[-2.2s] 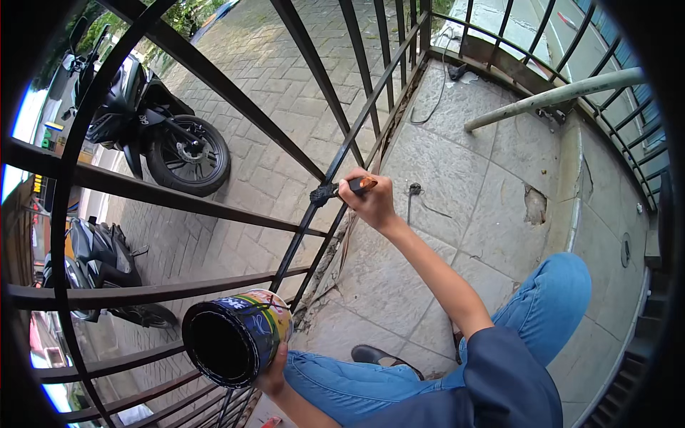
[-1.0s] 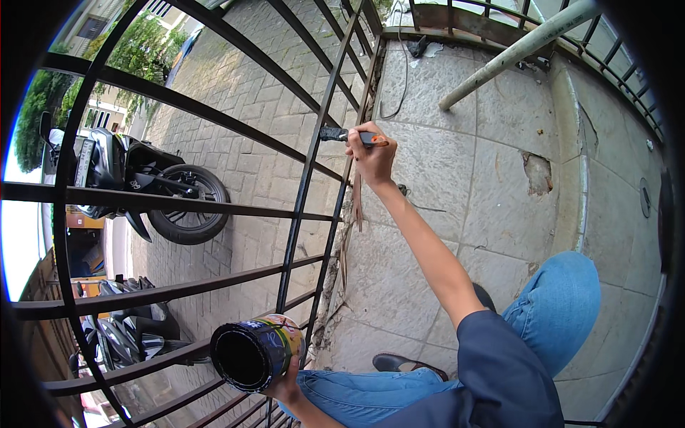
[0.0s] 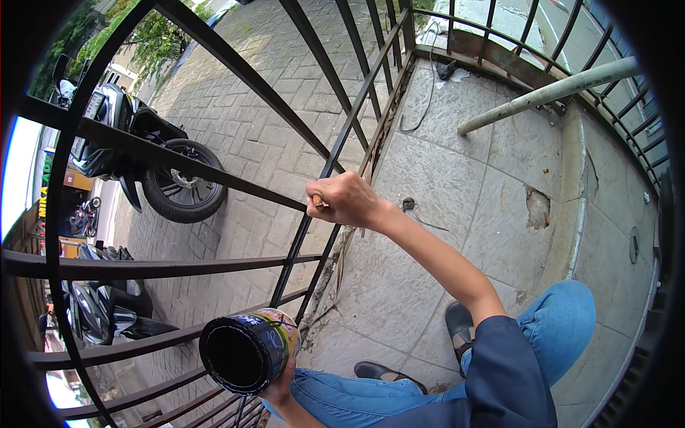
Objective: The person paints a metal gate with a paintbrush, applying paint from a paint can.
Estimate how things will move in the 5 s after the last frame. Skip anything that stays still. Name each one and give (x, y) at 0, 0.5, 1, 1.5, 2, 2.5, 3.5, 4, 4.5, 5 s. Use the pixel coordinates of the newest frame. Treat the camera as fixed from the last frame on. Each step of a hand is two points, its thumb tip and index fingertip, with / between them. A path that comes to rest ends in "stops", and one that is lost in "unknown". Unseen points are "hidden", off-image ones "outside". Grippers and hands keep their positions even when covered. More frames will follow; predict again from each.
open can of black paint: (247, 350) (271, 350) (333, 315) (343, 312) (330, 315) (330, 314) (303, 324) stops
paintbrush with orange-tipped handle: (318, 201) (352, 136) (371, 137) (349, 190) (363, 135) (368, 140) (345, 134) (327, 157) (340, 136) (371, 99)
left hand: (290, 358)/(234, 351) (316, 361)/(266, 347) (363, 330)/(287, 310) (371, 328)/(298, 307) (365, 331)/(291, 308) (365, 330)/(292, 307) (347, 342)/(283, 320) (344, 339)/(285, 315) (340, 337)/(278, 319) (341, 340)/(276, 320)
right hand: (306, 203)/(320, 197) (345, 132)/(354, 134) (374, 121)/(378, 129) (344, 192)/(350, 191) (358, 133)/(366, 135) (368, 126)/(372, 134) (343, 118)/(354, 122) (312, 175)/(326, 165) (328, 151)/(340, 144) (362, 96)/(371, 97)

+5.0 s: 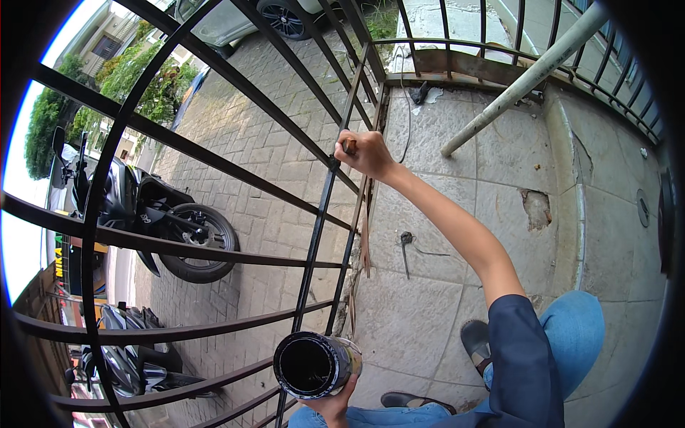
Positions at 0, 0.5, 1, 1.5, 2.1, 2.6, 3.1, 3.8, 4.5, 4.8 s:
paintbrush with orange-tipped handle: (345, 150) (331, 190) (362, 185) (373, 159) (362, 170) (366, 176) (382, 145) (342, 137) (343, 131) (349, 123)
right hand: (336, 149)/(344, 148) (324, 184)/(334, 189) (364, 176)/(362, 185) (380, 148)/(376, 155) (372, 155)/(368, 163) (376, 166)/(372, 174) (391, 137)/(386, 143) (338, 119)/(347, 127) (333, 128)/(341, 129) (342, 113)/(352, 127)

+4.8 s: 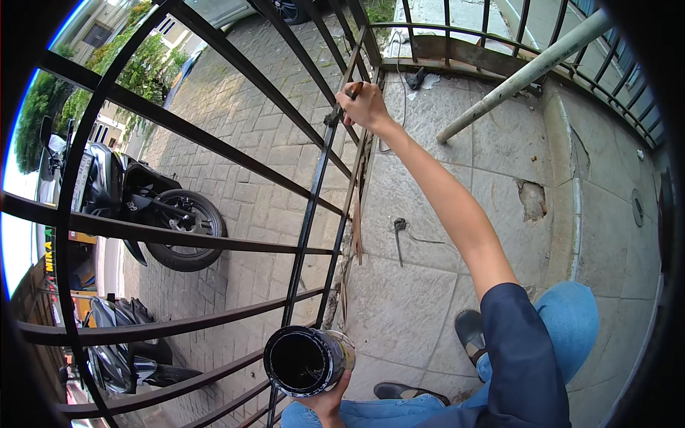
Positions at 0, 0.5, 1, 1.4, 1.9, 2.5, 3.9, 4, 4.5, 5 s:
paintbrush with orange-tipped handle: (342, 105) (344, 132) (350, 135) (349, 128) (356, 142) (337, 125) (343, 133) (341, 141) (350, 124) (331, 196)
right hand: (335, 94)/(345, 109) (342, 123)/(344, 139) (357, 115)/(352, 129) (352, 115)/(347, 125) (365, 128)/(357, 135) (337, 110)/(343, 124) (343, 135)/(340, 132) (340, 145)/(338, 140) (350, 123)/(346, 122) (335, 198)/(328, 196)

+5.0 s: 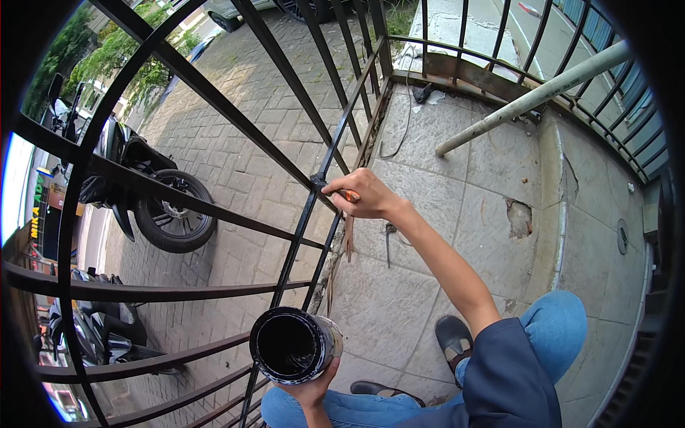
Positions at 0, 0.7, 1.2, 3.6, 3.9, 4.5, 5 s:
open can of black paint: (294, 345) (273, 358) (234, 383) hidden (235, 372) stops
paintbrush with orange-tipped handle: (335, 189) (319, 269) (320, 272) (349, 104) (348, 97) (353, 90) (356, 119)
left hand: (337, 360)/(272, 345) (314, 370)/(251, 361) (270, 385)/(217, 385) unknown
right hand: (338, 192)/(332, 189) (324, 274)/(315, 266) (324, 275)/(317, 269) (340, 100)/(348, 102) (340, 95)/(349, 96) (340, 89)/(349, 93) (364, 105)/(362, 116)

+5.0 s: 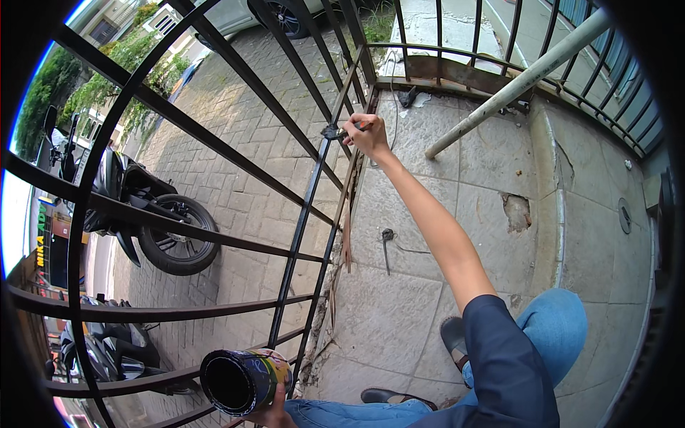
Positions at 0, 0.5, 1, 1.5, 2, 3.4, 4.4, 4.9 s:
open can of black paint: (244, 381) (245, 381) (243, 383) (244, 382) (245, 379) (258, 372) (286, 349) (287, 341)
paintbrush with orange-tipped handle: (345, 132) (370, 130) (365, 140) (367, 137) (364, 134) (308, 313) (368, 237) hidden
left hand: (273, 385)/(234, 383) (272, 385)/(231, 382) (273, 387)/(232, 381) (272, 384)/(231, 381) (272, 383)/(228, 381) (305, 376)/(236, 372) (324, 352)/(248, 353) (326, 346)/(249, 348)
right hand: (351, 117)/(350, 127) (372, 124)/(364, 129) (375, 131)/(366, 135) (377, 123)/(368, 129) (375, 123)/(365, 127) (310, 315)/(306, 312) (449, 229)/(398, 186) unknown

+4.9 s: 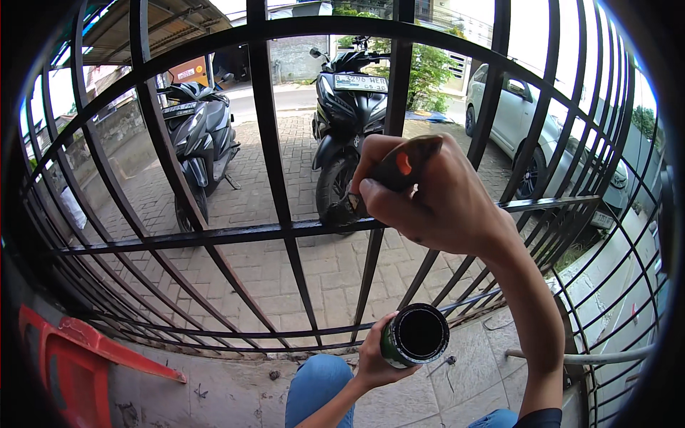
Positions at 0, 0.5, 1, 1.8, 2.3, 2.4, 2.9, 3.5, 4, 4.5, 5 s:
open can of black paint: (415, 336) (418, 345) (416, 348) (418, 355) (420, 362) (424, 364) (418, 356) (412, 346) (423, 354) (427, 356) (386, 374)
paintbrush with orange-tipped handle: (383, 180) (404, 235) (441, 266) (507, 354) (446, 382) (443, 383) (465, 371) (470, 357) (479, 374) (496, 377) (467, 371)
left hand: (420, 359)/(393, 314) (422, 369)/(398, 321) (420, 373)/(399, 324) (420, 378)/(398, 328) (423, 378)/(403, 334) (425, 378)/(407, 337) unknown
right hand: (366, 187)/(395, 197) (404, 249)/(423, 242) (437, 317)/(449, 288) (523, 361)/(526, 345) (454, 389)/(442, 371) (449, 387)/(436, 369) (465, 384)/(457, 368) (484, 361)/(480, 354) (503, 379)/(502, 370) (508, 391)/(510, 379) (495, 382)/(497, 368)

